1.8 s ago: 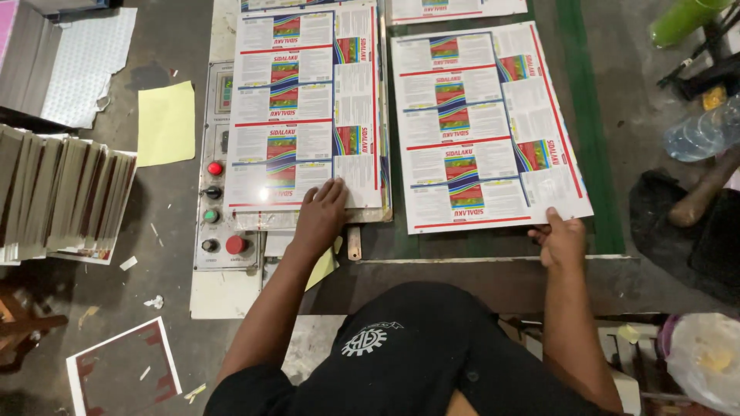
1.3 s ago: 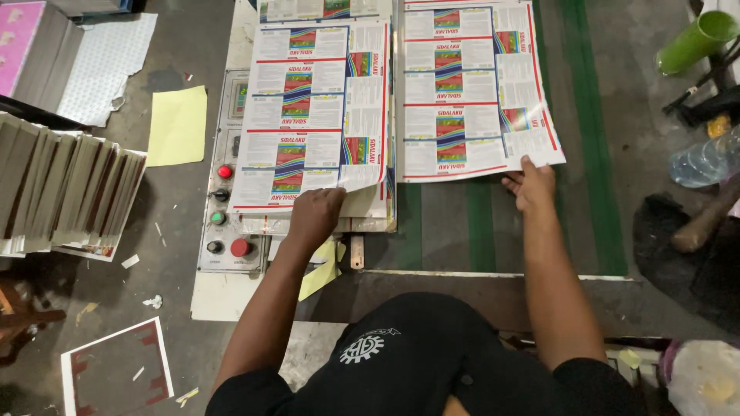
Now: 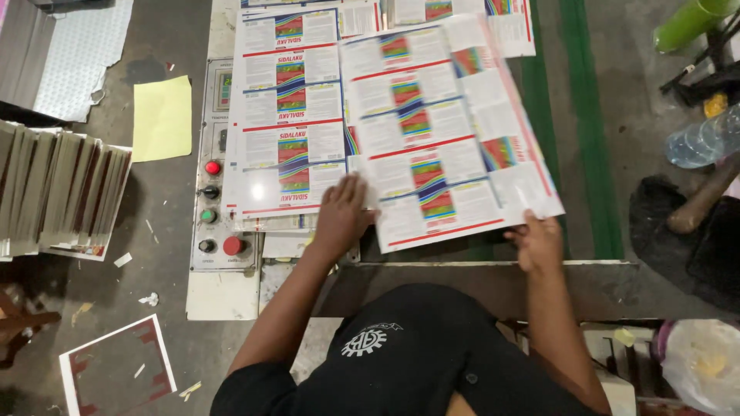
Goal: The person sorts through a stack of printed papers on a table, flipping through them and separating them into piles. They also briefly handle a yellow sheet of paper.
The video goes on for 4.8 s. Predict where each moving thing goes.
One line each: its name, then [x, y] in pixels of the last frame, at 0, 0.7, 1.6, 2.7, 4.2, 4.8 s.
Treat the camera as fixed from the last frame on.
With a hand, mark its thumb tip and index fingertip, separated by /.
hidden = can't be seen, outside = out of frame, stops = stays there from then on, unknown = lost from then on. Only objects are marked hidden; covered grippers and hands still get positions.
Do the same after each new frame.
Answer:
printed label sheet: [445, 133] [469, 100] [470, 35] [470, 35] hidden hidden
printed label sheet: [298, 113] [303, 118] [408, 149] [473, 129] [460, 38] [460, 38]
printed label sheet: hidden hidden [287, 107] [308, 109] [483, 163] [476, 145]
printed label sheet: hidden hidden hidden hidden [307, 108] [318, 119]
left hand: [377, 211]/[367, 186] [335, 202]/[335, 197] [390, 218]/[386, 204] [334, 183]/[332, 184] [348, 205]/[348, 189] [353, 188]/[352, 184]
right hand: [527, 210]/[528, 201] [525, 179]/[523, 174] [497, 218]/[492, 214] [532, 215]/[531, 209] [564, 253]/[563, 245] [542, 242]/[539, 236]

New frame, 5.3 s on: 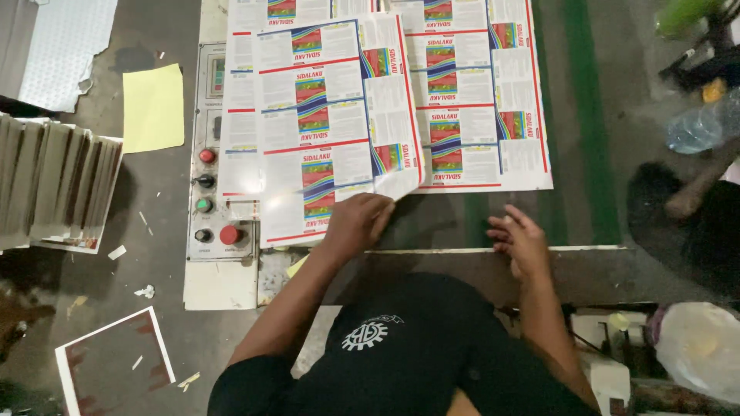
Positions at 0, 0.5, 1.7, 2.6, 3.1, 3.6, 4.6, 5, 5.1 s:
printed label sheet: [335, 127] [388, 146] [476, 146] [496, 58] [496, 58] [496, 58] hidden hidden hidden
printed label sheet: [243, 104] [243, 104] [313, 95] [333, 149] [430, 147] [498, 170] [557, 205] stops
printed label sheet: hidden hidden hidden [249, 126] [249, 126] [310, 104] [370, 192] [397, 201] [415, 196]
left hand: [391, 209]/[390, 204] [412, 219]/[409, 208] [338, 157]/[336, 155] [434, 218]/[428, 214] [394, 202]/[383, 180] [335, 206]/[333, 190] [394, 229]/[392, 222] [422, 256]/[423, 236] [397, 233]/[399, 216]
right hand: [507, 218]/[508, 207] [485, 225]/[478, 222] [545, 243]/[541, 239] [452, 224]/[445, 217] [521, 214]/[519, 207] [560, 250]/[559, 242] [490, 231]/[485, 219] [454, 240]/[444, 237] [473, 240]/[464, 236]

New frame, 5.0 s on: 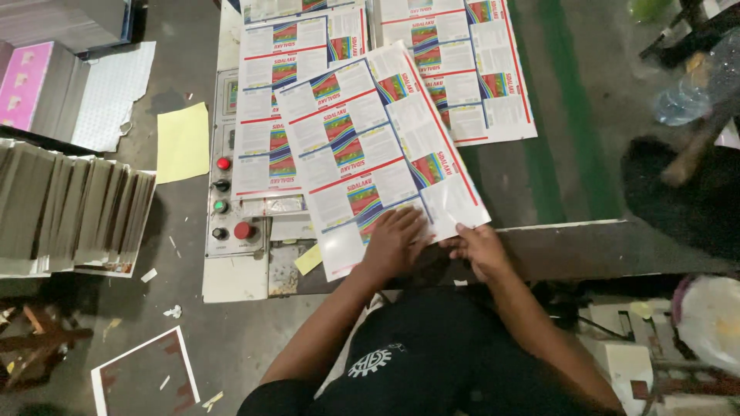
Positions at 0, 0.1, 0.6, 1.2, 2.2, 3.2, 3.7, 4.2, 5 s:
printed label sheet: [376, 156] [392, 151] [480, 161] [472, 160] [448, 81] [448, 81] hidden hidden hidden
printed label sheet: [283, 76] [283, 76] [283, 76] [307, 110] [363, 162] [479, 167] [469, 134] [482, 107] [482, 107]
printed label sheet: hidden hidden hidden hidden [288, 106] [288, 106] [317, 107] [380, 153] [466, 167]
left hand: [422, 239]/[421, 219] [398, 219]/[398, 203] [357, 194]/[335, 166] [327, 166]/[329, 168] [434, 240]/[427, 230] [342, 193]/[334, 175] [326, 175]/[325, 174] [419, 232]/[419, 224] [349, 194]/[345, 175]
right hand: [456, 227]/[447, 226] [475, 225]/[467, 223] [560, 247]/[558, 238] [543, 239]/[540, 233] [440, 229]/[431, 228] [563, 252]/[558, 246] [537, 221]/[534, 218] [455, 235]/[449, 226] [552, 245]/[548, 242]

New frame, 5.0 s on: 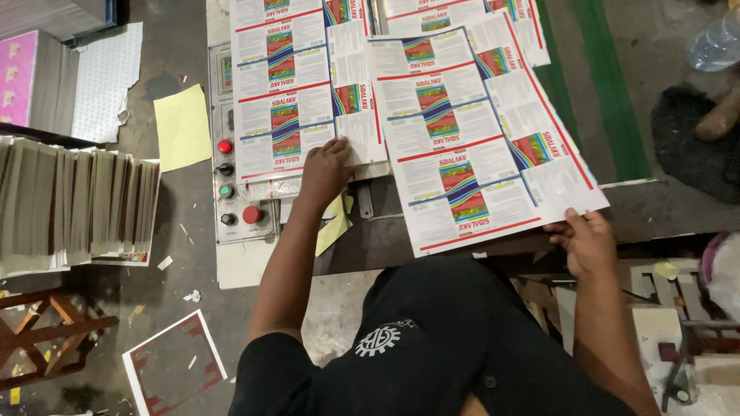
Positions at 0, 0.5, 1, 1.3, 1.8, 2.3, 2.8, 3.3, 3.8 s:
printed label sheet: [474, 133] [493, 133] [474, 100] [474, 58] [474, 58] [474, 58] hidden hidden hidden
printed label sheet: [303, 74] [303, 74] [295, 82] [299, 99] [382, 127] [475, 130] [497, 131] [479, 88] [492, 53]
printed label sheet: hidden hidden hidden hidden [270, 84] [270, 84] [293, 88] [301, 113] [336, 176]
left hand: [354, 171]/[348, 150] [349, 164]/[343, 151] [325, 135]/[325, 133] [354, 160]/[354, 155] [438, 208]/[437, 193] [361, 163]/[351, 139] [335, 130]/[336, 134] [352, 147]/[350, 149] [443, 212]/[441, 203]
right hand: [570, 210]/[565, 207] [586, 221]/[581, 218] [552, 181]/[548, 178] [531, 189]/[529, 177] [480, 204]/[473, 203] [569, 209]/[565, 205] [582, 220]/[579, 216] [552, 170]/[548, 169] [476, 209]/[468, 199]

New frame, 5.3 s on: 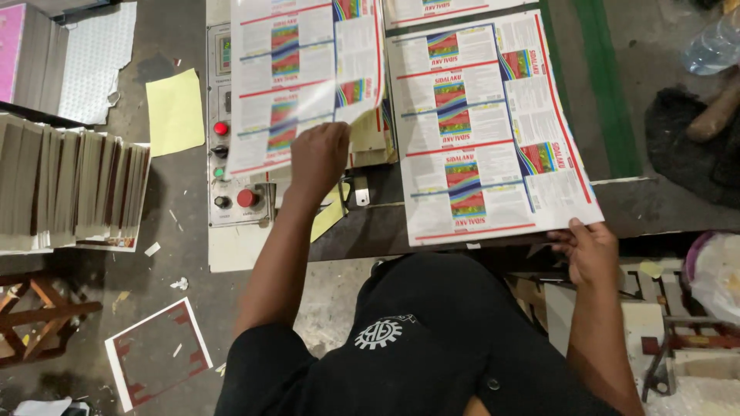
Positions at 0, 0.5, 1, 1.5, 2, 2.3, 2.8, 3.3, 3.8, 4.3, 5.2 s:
printed label sheet: [487, 127] [493, 70] [493, 70] [493, 70] hidden hidden hidden hidden hidden hidden hidden
printed label sheet: [305, 74] [320, 91] [380, 132] [458, 129] [491, 133] [487, 128] [477, 76] [502, 42] [502, 42] [502, 42] hidden
printed label sheet: hidden hidden [291, 70] [291, 70] [291, 70] [309, 61] [300, 90] [377, 134] [436, 126] [491, 124] [470, 66]
printed label sheet: hidden hidden hidden hidden hidden hidden hidden [281, 67] [281, 67] [281, 67] [294, 57]
left hand: [347, 129]/[344, 135] [367, 159]/[364, 160] [458, 218]/[456, 206] [371, 148]/[358, 123] [359, 152]/[352, 135] [333, 118]/[332, 119] [351, 147]/[349, 149] [454, 210]/[454, 205] [395, 163]/[397, 155] [359, 152]/[342, 138] [330, 138]/[334, 142]
right hand: [573, 219]/[569, 215] [550, 184]/[552, 174] [474, 210]/[466, 206] [559, 216]/[553, 212] [585, 231]/[579, 227] [578, 225]/[573, 222] [564, 170]/[559, 165] [477, 208]/[466, 205] [533, 200]/[528, 198] [581, 213]/[578, 209] [548, 163]/[546, 158]

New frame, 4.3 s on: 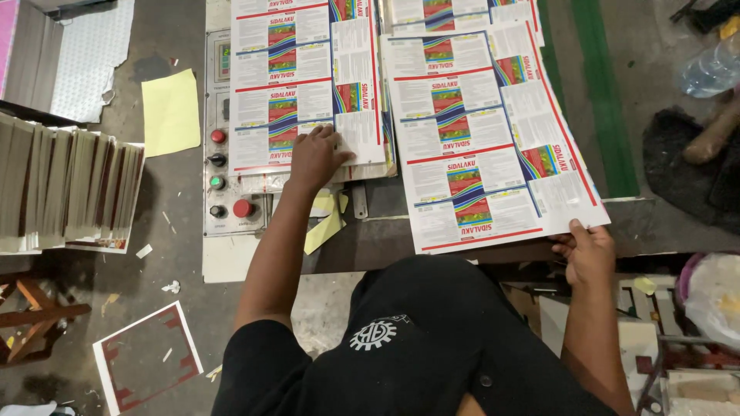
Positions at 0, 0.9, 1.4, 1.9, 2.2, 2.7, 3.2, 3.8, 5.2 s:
printed label sheet: [486, 136] [465, 83] [463, 3] [463, 3] [463, 3] [463, 3] hidden hidden hidden
printed label sheet: [304, 72] [296, 73] [285, 68] [359, 120] [405, 118] [479, 107] [464, 67] outside outside
printed label sheet: hidden hidden hidden [256, 73] [256, 73] [256, 73] [292, 59] [286, 45] [483, 109]
printed label sheet: hidden hidden hidden hidden hidden hidden hidden [356, 113] [306, 77]
left hand: [354, 158]/[337, 144] [326, 145]/[329, 148] [290, 109]/[283, 118] [440, 205]/[437, 188] [394, 174]/[393, 166] [365, 174]/[342, 146] [342, 159]/[340, 160] [318, 139]/[321, 144] [304, 149]/[304, 137]
right hand: [574, 219]/[570, 215] [542, 169]/[539, 165] [532, 173]/[536, 160] [447, 193]/[438, 198] [508, 192]/[504, 186] [572, 202]/[567, 198] [550, 166]/[547, 160] [516, 170]/[514, 159] [573, 201]/[569, 194]

